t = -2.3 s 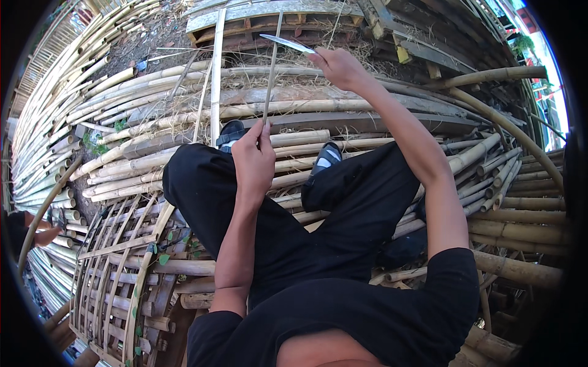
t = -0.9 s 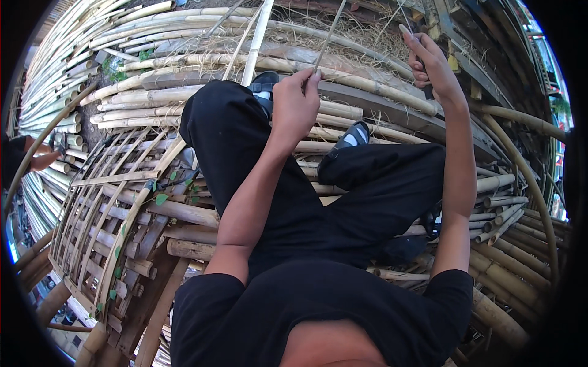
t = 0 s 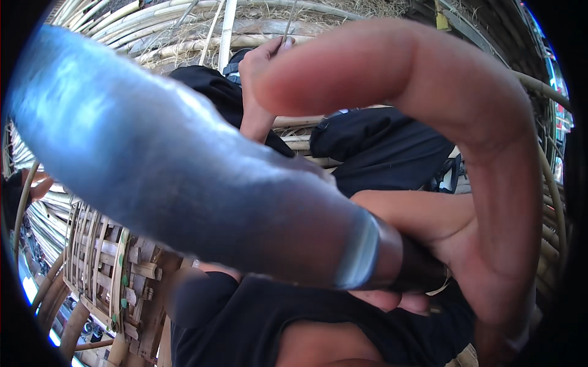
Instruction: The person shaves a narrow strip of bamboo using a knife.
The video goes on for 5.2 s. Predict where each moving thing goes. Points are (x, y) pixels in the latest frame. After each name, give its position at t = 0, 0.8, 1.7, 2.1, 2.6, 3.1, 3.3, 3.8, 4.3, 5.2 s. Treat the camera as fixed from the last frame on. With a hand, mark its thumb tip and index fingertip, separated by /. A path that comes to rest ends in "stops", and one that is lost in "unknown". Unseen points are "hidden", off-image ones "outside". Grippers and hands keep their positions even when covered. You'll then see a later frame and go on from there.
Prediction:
knife with black handle: (276, 216) (313, 70) (311, 45) (319, 24) outside (392, 3) outside outside outside (318, 39)
narrow bamboo strip: (287, 32) (286, 33) (301, 28) (300, 32) (310, 32) (246, 14) outside outside outside outside
left hand: (291, 42)/(293, 40) (286, 52)/(285, 55) (300, 53)/(305, 61) (300, 53)/(308, 58) (310, 47)/(317, 43) (365, 13)/(356, 5) outside (337, 56)/(339, 61) (314, 44)/(323, 43) (301, 50)/(308, 49)
right hand: (341, 286)/(346, 96) (336, 117)/(330, 68) (318, 56)/(333, 54) (329, 32)/(334, 33) (336, 17)/(345, 13) (389, 21)/(392, 18) (388, 10)/(384, 13) outside (338, 9)/(346, 17) (325, 44)/(336, 43)

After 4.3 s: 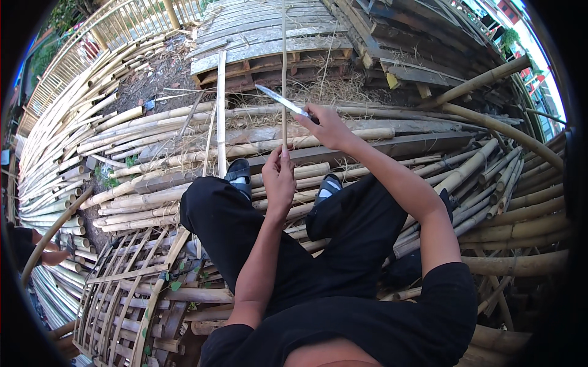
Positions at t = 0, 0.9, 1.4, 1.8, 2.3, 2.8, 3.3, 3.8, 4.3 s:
knife with black handle: (292, 107) (289, 144) (319, 85) (288, 139) (336, 75) (289, 124) (300, 118) (337, 66) (305, 89)
narrow bamboo strip: (284, 78) (281, 79) (292, 76) (278, 76) (294, 76) (283, 78) (281, 75) (294, 83) (271, 79)
left hand: (286, 150)/(293, 147) (278, 156)/(284, 154) (281, 155)/(287, 152) (275, 154)/(281, 151) (286, 157)/(290, 153) (277, 154)/(281, 150) (277, 154)/(282, 149) (280, 167)/(279, 160) (274, 156)/(271, 149)
right hand: (296, 117)/(305, 119) (294, 147)/(303, 142) (325, 93)/(330, 104) (295, 144)/(302, 141) (340, 82)/(343, 100) (295, 127)/(306, 128) (307, 122)/(317, 128) (340, 72)/(350, 84) (310, 100)/(320, 113)

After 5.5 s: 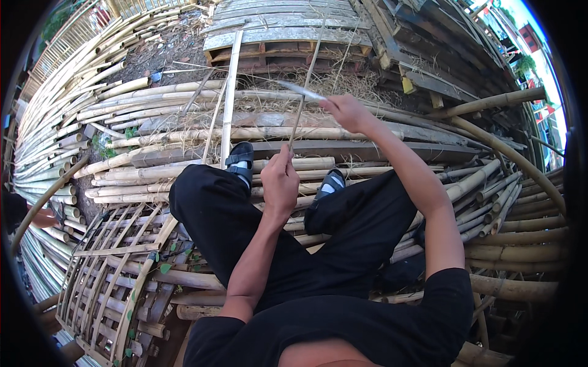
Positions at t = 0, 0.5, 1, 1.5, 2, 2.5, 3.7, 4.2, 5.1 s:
knife with black handle: (312, 95) (344, 91) (330, 94) (293, 120) (292, 130) (305, 103) (346, 62) (343, 62) (338, 67)
narrow bamboo strip: (307, 83) (323, 71) (310, 71) (294, 68) (294, 66) (290, 62) (324, 55) (310, 58) (310, 59)
left hand: (288, 159)/(288, 145) (301, 152)/(303, 144) (305, 149)/(309, 150) (289, 140)/(296, 142) (286, 142)/(289, 142) (285, 143)/(290, 139) (305, 152)/(311, 150) (299, 150)/(306, 148) (301, 149)/(307, 145)
right hand: (321, 103)/(331, 108) (336, 82)/(331, 101) (307, 103)/(310, 106) (301, 128)/(308, 128) (301, 131)/(311, 130) (314, 112)/(319, 116) (330, 58)/(317, 66) (328, 82)/(334, 78) (322, 85)/(327, 91)

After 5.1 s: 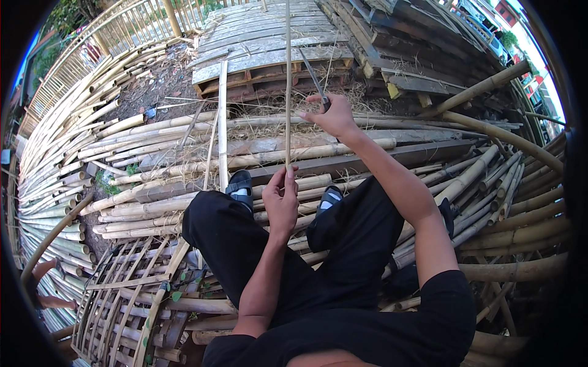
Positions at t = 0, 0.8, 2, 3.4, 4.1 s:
knife with black handle: (318, 86) (317, 109) (275, 150) (286, 157) (283, 152)
narrow bamboo strip: (288, 84) (294, 86) (267, 86) (283, 90) (278, 82)
left hand: (291, 172)/(297, 168) (293, 168)/(294, 163) (272, 164)/(274, 156) (279, 167)/(283, 162) (278, 169)/(281, 163)
right hand: (304, 107)/(311, 112) (291, 114)/(297, 121) (287, 153)/(297, 149) (293, 159)/(302, 155) (288, 157)/(300, 153)

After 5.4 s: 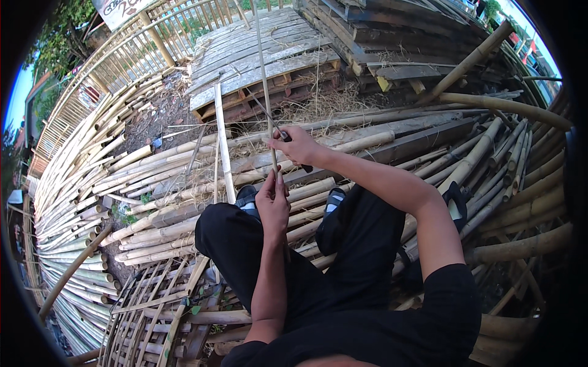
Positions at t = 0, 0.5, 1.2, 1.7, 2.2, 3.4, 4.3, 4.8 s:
knife with black handle: (279, 130) (287, 126) (291, 142) (291, 144) (289, 142) (287, 129) (293, 120) (292, 120)
narrow bamboo strip: (269, 119) (286, 146) (295, 158) (295, 160) (294, 160) (293, 160) (269, 158) (269, 159)
left hand: (280, 177)/(280, 167) (302, 182)/(300, 172) (307, 186)/(307, 178) (308, 188)/(307, 180) (307, 187)/(307, 179) (302, 182)/(302, 173) (274, 174)/(276, 163) (275, 175)/(277, 164)
right hand: (266, 142)/(275, 148) (280, 135)/(288, 143) (292, 150)/(298, 155) (293, 152)/(299, 157) (291, 151)/(298, 155) (283, 140)/(293, 145) (285, 124)/(297, 138) (287, 126)/(296, 137)

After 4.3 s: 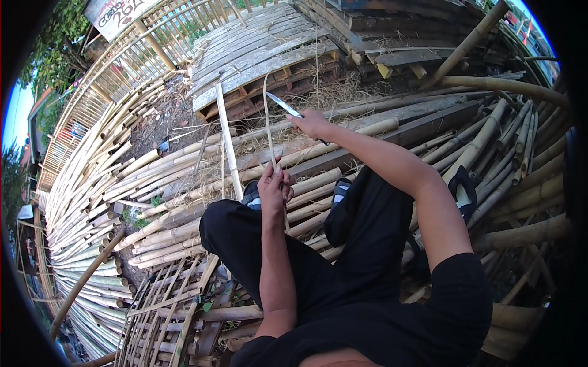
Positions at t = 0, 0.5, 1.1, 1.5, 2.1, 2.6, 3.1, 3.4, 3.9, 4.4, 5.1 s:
knife with black handle: (294, 113) (294, 113) (294, 116) (301, 104) (290, 109) (271, 108) (281, 105) (279, 121) (293, 94) (292, 96) (298, 93)
narrow bamboo strip: (272, 151) (272, 153) (284, 155) (298, 149) (286, 142) (257, 130) (268, 141) (265, 142) (266, 146) stops
left hand: (278, 167)/(279, 156) (279, 168)/(280, 157) (294, 175)/(296, 169) (305, 179)/(306, 168) (303, 175)/(295, 166) (267, 143)/(270, 134) (267, 162)/(276, 157) (266, 170)/(275, 164) (267, 176)/(276, 175) (264, 172)/(274, 170) (265, 174)/(274, 170)
right hand: (287, 117)/(299, 130) (288, 119)/(298, 129) (288, 123)/(299, 133) (294, 116)/(302, 120) (279, 122)/(287, 126) (271, 120)/(271, 133) (288, 110)/(294, 115) (285, 128)/(295, 128) (296, 104)/(310, 112) (300, 102)/(305, 103) (300, 105)/(298, 83)

